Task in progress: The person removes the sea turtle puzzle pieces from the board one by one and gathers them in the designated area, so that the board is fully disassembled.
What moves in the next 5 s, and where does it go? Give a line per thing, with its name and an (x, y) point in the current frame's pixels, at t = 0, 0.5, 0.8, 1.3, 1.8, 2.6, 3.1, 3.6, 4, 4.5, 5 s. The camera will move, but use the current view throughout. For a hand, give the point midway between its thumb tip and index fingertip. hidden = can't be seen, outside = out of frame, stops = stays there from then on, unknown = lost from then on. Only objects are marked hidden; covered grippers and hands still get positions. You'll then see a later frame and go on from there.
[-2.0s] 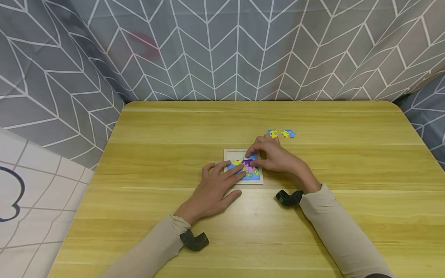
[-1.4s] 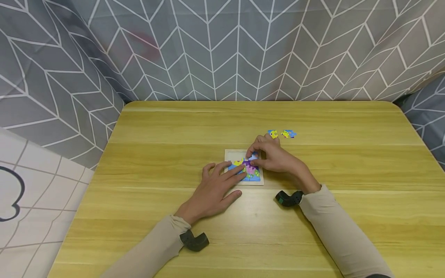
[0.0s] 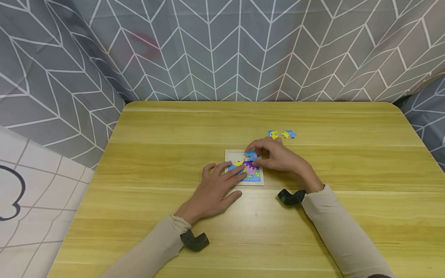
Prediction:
blue puzzle piece with a purple tab: (252, 156) (250, 156) (256, 151) (274, 139) (293, 133) (306, 134) stops
right hand: (248, 159) (247, 158) (252, 152) (271, 139) (290, 130) (304, 132) (304, 132) (305, 133) (305, 132) (304, 127) (264, 140)

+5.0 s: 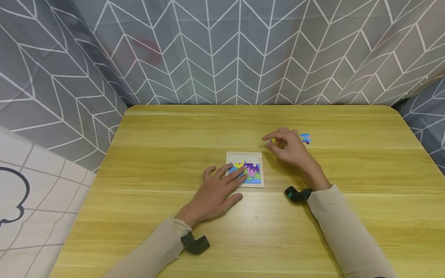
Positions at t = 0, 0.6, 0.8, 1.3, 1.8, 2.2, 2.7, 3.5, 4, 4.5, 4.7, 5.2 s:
right hand: (264, 143) (239, 164) (239, 164) (239, 163) (238, 161) (238, 162) (238, 161) (238, 163) stops

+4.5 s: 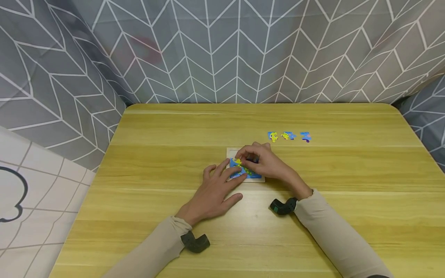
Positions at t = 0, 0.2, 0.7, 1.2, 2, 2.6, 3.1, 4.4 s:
blue and yellow puzzle piece: (236, 163) (235, 163) (235, 163) (236, 160) (254, 149) (274, 149) stops
right hand: (237, 161) (237, 163) (237, 164) (237, 158) (255, 149) (277, 148) stops

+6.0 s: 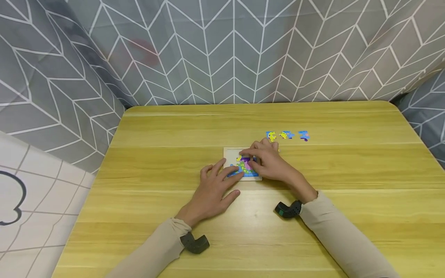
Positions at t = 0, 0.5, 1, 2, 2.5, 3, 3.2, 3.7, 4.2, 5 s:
yellow, green and purple puzzle piece: (243, 163) (242, 162) (242, 162) (243, 161) (246, 158) (263, 152) (271, 148) (284, 148) (288, 149) (289, 150)
right hand: (243, 159) (243, 159) (243, 159) (244, 157) (247, 154) (264, 147) (273, 144) (285, 143) (290, 145) (290, 146)

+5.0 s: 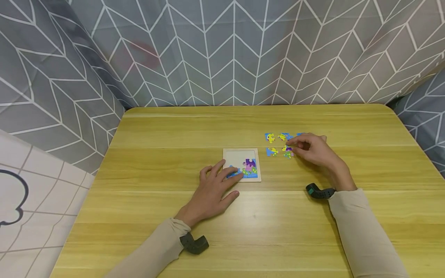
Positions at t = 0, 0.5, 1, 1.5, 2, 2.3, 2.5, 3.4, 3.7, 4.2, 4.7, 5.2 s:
right hand: (288, 148) (287, 151) (285, 149) (262, 158) (250, 166) stops

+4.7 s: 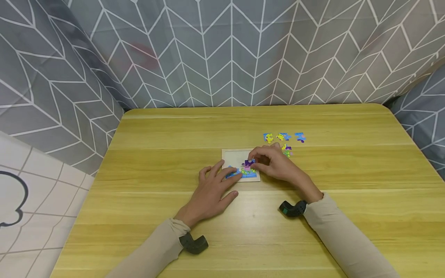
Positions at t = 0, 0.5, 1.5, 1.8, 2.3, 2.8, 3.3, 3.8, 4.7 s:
purple and pink puzzle piece: (249, 164) (249, 164) (249, 163) (248, 163) (247, 162) (248, 160) (268, 150) (293, 145) (303, 151)
left hand: (238, 183) (238, 184) (246, 188) stops
right hand: (249, 164) (249, 165) (248, 166) (248, 164) (247, 163) (248, 161) (268, 151) (294, 146) (304, 151)

